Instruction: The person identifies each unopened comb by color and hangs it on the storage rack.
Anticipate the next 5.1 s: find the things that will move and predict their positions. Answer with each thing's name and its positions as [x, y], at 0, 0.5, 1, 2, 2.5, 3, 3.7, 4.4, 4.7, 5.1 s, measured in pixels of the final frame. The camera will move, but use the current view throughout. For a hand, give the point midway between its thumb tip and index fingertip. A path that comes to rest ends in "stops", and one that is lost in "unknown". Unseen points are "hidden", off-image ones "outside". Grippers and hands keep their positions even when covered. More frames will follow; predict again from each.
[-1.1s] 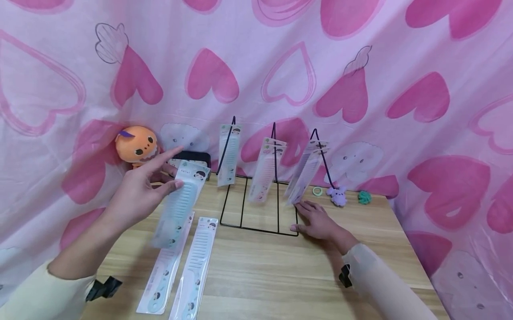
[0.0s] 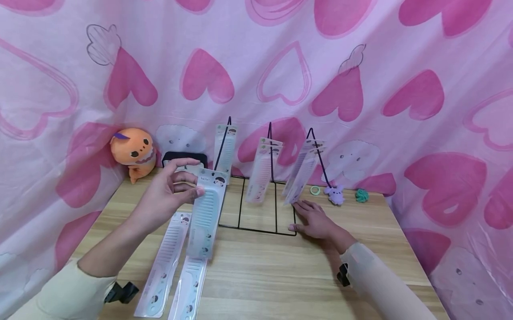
packaged light blue comb: [207, 215] [207, 210] [214, 200] [222, 179] [222, 174] [222, 173] [219, 167] stops
left hand: [200, 177] [203, 180] [207, 172] [214, 153] [214, 148] [214, 145] [211, 144] [200, 162] [194, 174] [186, 190]

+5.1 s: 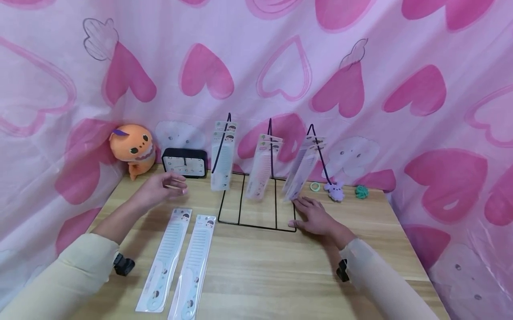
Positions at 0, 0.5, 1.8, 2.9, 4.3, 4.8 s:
left hand: [186, 186] [179, 207] [174, 219] [175, 219] [176, 217] [175, 211]

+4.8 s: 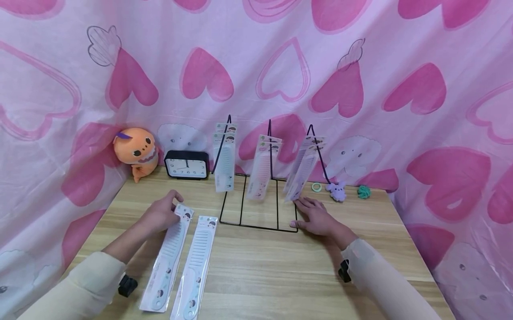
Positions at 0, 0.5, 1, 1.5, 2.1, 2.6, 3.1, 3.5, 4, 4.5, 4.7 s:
packaged light blue comb: [168, 257] [169, 246] [179, 228] [185, 218] [201, 218] [206, 217] [211, 209] [217, 195] [221, 185] [223, 180] [225, 178]
left hand: [177, 212] [176, 199] [180, 182] [181, 177] [192, 178] [197, 176] [201, 170] [206, 160] [208, 150] [210, 145] [211, 144]

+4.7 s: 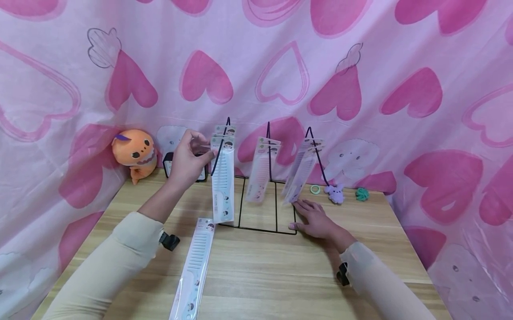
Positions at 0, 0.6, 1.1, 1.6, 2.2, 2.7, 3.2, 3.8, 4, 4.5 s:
packaged light blue comb: [224, 180] [225, 177] [222, 165] stops
packaged light blue comb: [193, 270] [193, 270] [193, 270] [193, 270] [193, 270] [193, 270] [193, 270] [194, 265] [193, 263] [190, 254]
left hand: [211, 146] [211, 144] [208, 142] [194, 155] [193, 202] [201, 225] [200, 229] [200, 221] [200, 215] [201, 201]

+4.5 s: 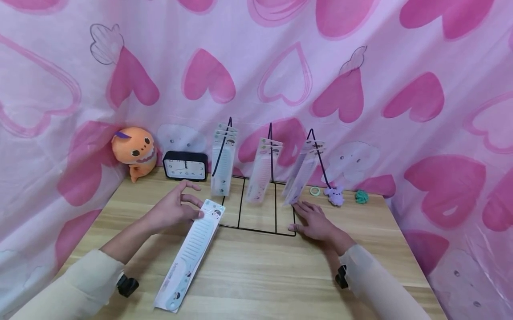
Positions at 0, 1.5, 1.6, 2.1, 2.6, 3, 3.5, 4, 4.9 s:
packaged light blue comb: [191, 255] [207, 213] [208, 211] [212, 208] [214, 202] [218, 192] [221, 183] [221, 178] [221, 173]
left hand: [201, 201] [192, 173] [193, 172] [198, 171] [204, 170] [206, 160] [208, 150] [208, 146] [205, 146]

